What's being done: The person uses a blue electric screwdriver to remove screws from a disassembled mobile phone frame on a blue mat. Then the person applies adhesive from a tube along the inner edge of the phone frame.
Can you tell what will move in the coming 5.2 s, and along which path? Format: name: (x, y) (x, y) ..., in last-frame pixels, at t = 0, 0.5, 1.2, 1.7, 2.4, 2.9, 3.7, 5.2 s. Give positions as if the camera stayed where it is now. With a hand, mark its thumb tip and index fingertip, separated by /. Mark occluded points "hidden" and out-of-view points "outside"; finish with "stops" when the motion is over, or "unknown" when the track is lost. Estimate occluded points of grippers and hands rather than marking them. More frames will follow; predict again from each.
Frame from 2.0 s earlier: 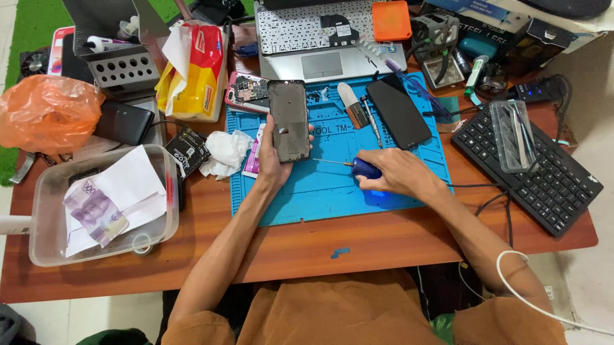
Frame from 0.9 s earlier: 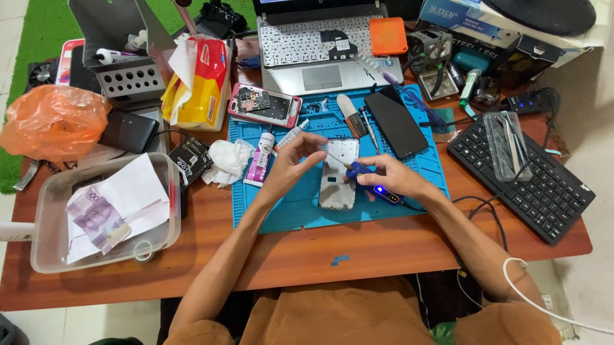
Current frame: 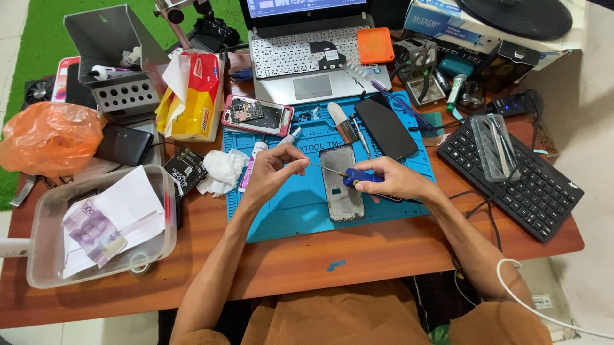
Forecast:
gray phone frame: (342, 183) (342, 183) (342, 183) (342, 183) (334, 171) (257, 140) stops
blue electric screwdriver: (368, 180) (371, 179) (376, 174) (378, 167) (368, 179) (365, 173) (361, 177) (359, 181)
left hand: (308, 162)/(309, 160) (309, 157)/(311, 156) (282, 134)/(287, 138) (306, 114)/(312, 109) (348, 193)/(356, 180) (283, 144)/(295, 135) (294, 146)/(296, 126) (295, 146)/(297, 128)
right hand: (357, 185)/(350, 187) (360, 183)/(353, 186) (366, 175)/(353, 174) (366, 167)/(352, 163) (357, 181)/(344, 177) (352, 176)/(351, 172) (344, 179)/(353, 173) (341, 185)/(353, 178)

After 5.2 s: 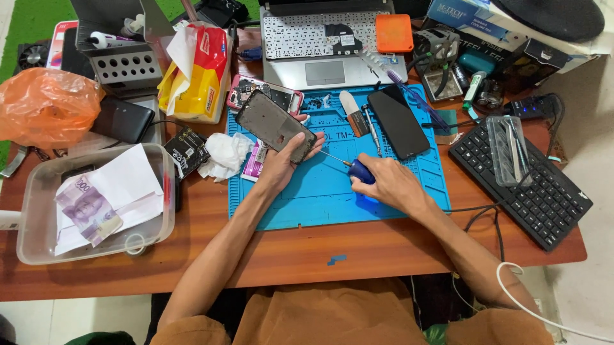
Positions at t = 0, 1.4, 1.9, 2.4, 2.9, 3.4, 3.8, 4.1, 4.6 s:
blue electric screwdriver: (367, 175) (367, 174) (365, 178) (362, 181) (359, 185) (357, 184) (364, 177) (372, 171) (372, 173)
left hand: (304, 135)/(306, 115) (302, 135)/(307, 120) (303, 135)/(307, 120) (301, 133)/(304, 117) (299, 133)/(301, 117) (298, 130)/(302, 116) (287, 135)/(298, 118) (311, 119)/(309, 123) (303, 130)/(304, 111)
right hand: (349, 178)/(361, 172) (348, 177)/(359, 169) (348, 182)/(359, 176) (344, 185)/(356, 179) (338, 191)/(350, 182) (339, 189)/(348, 180) (347, 183)/(352, 171) (355, 175)/(361, 164) (353, 176)/(363, 167)

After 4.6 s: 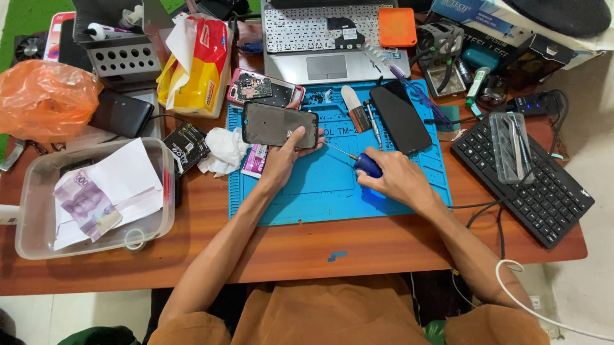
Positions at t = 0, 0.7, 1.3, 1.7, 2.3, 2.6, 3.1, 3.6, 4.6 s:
left hand: (304, 126)/(306, 106) (303, 126)/(304, 103) (305, 127)/(307, 104) (301, 127)/(308, 111) (290, 120)/(314, 118) (287, 115)/(313, 114) (290, 119)/(305, 106) (301, 123)/(315, 116) (304, 125)/(311, 109)

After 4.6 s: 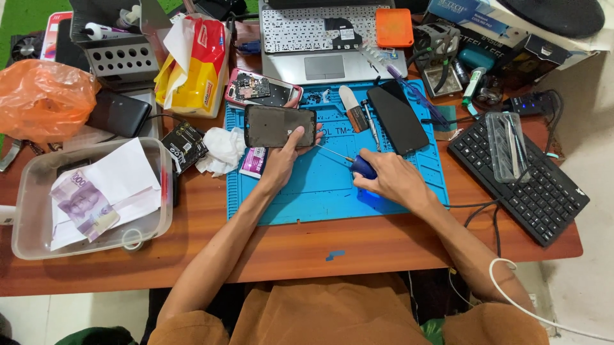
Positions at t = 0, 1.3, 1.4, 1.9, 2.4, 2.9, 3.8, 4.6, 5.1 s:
gray phone frame: (280, 127) (277, 125) (277, 122) (292, 126) (299, 130) (306, 133) (298, 129) (295, 128) (303, 132)
blue electric screwdriver: (370, 171) (373, 162) (374, 160) (369, 179) (364, 182) (360, 187) (364, 178) (380, 173) (379, 181)
left hand: (302, 124)/(310, 109) (300, 127)/(292, 99) (298, 129)/(297, 112) (306, 141)/(321, 119) (273, 118)/(328, 146) (283, 123)/(325, 146) (274, 120)/(329, 140) (268, 119)/(321, 134) (278, 119)/(323, 130)
right hand: (351, 175)/(361, 163) (355, 166)/(361, 153) (358, 160)/(363, 149) (353, 191)/(353, 175) (348, 193)/(350, 180) (346, 196)/(346, 185) (348, 188)/(349, 175) (363, 184)/(362, 166) (366, 193)/(358, 173)

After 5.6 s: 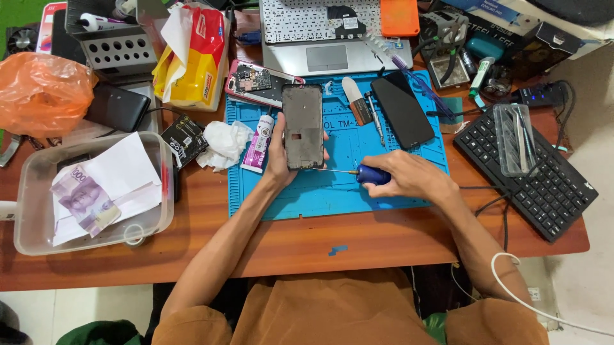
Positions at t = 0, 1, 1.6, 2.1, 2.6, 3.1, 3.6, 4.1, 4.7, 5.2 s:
blue electric screwdriver: (380, 176) (379, 169) (385, 155) (380, 159) (381, 156) (381, 158) (383, 155) (383, 158) stops
left hand: (279, 114)/(324, 123) (268, 115)/(315, 117) (270, 112)/(314, 112) (274, 114)/(323, 118) (279, 115)/(320, 112) (280, 114)/(323, 120) (282, 116)/(327, 123) (285, 115)/(328, 127) stops
right hand: (366, 189)/(359, 168) (363, 180)/(362, 162) (368, 163)/(371, 140) (363, 165)/(368, 148) (365, 160)/(371, 144) (364, 162)/(370, 146) (364, 160)/(370, 144) (365, 162)/(370, 150) (364, 165)/(371, 156) (363, 167)/(371, 159)

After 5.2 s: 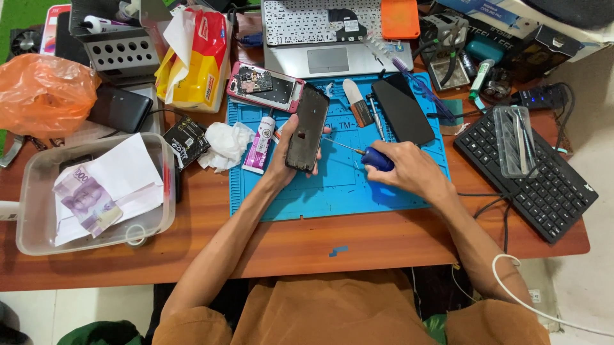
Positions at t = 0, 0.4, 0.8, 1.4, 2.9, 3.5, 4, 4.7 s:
left hand: (291, 118)/(331, 130) (292, 119)/(331, 130) (291, 118)/(330, 130) (290, 118)/(330, 130) (289, 117)/(320, 114) stops

